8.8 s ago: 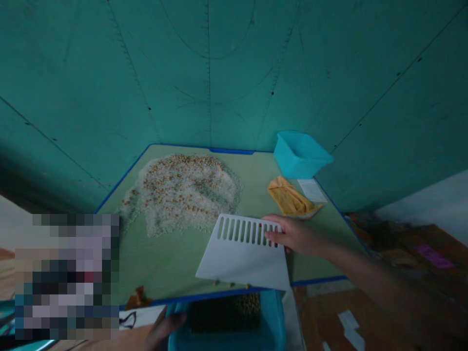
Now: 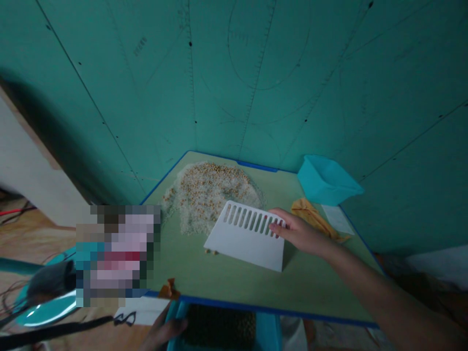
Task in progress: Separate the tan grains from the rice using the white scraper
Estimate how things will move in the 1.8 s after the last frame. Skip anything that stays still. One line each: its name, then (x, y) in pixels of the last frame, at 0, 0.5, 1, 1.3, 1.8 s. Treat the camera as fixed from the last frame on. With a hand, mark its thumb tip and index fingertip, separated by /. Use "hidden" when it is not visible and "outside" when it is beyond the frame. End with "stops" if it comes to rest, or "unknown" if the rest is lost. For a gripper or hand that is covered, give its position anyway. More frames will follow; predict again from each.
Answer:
white slotted scraper: (247, 235) (245, 238) (242, 243) (242, 255) (246, 267)
blue tub containing grains: (223, 330) (220, 331) (216, 333) (213, 334) (211, 337)
right hand: (269, 227)/(263, 222) (265, 229)/(260, 224) (263, 233)/(256, 228) (264, 242)/(256, 230) (271, 256)/(262, 248)

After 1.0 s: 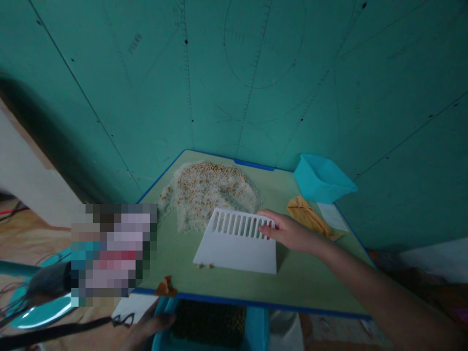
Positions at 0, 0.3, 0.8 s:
white slotted scraper: (238, 241) (239, 252) (243, 264)
right hand: (259, 230)/(252, 226) (260, 239)/(252, 228) (267, 253)/(259, 245)

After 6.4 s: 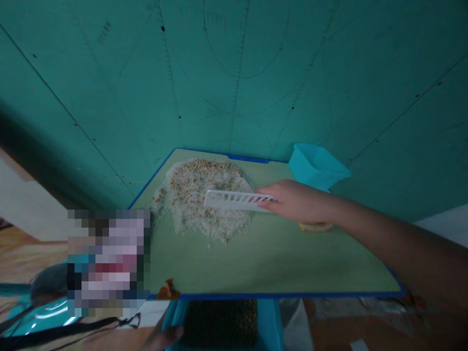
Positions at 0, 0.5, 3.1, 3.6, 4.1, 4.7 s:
white slotted scraper: (238, 201) (229, 210) (230, 244) (229, 253) (233, 264) (240, 290)
right hand: (261, 203)/(253, 204) (253, 210)/(246, 213) (259, 247)/(252, 248) (260, 254)/(254, 257) (263, 265)/(256, 268) (274, 285)/(259, 289)

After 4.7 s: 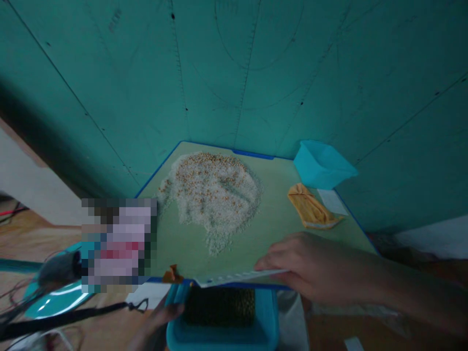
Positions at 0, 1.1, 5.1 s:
white slotted scraper: (240, 278) (256, 258) (274, 192)
blue tub containing grains: (222, 316) (231, 316) (242, 310)
left hand: (180, 299)/(188, 286) (189, 301)/(198, 284) (202, 293)/(208, 276)
right hand: (273, 275)/(258, 279) (281, 262)/(279, 261) (297, 182)/(294, 185)

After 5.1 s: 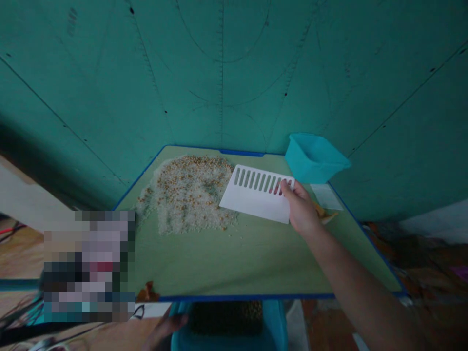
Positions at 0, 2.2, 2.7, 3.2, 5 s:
white slotted scraper: (260, 194) (240, 217) (237, 219) (232, 234) (226, 231)
right hand: (282, 182)/(281, 185) (262, 197)/(263, 204) (259, 199)/(261, 208) (252, 220)/(255, 216) (261, 225)/(263, 226)

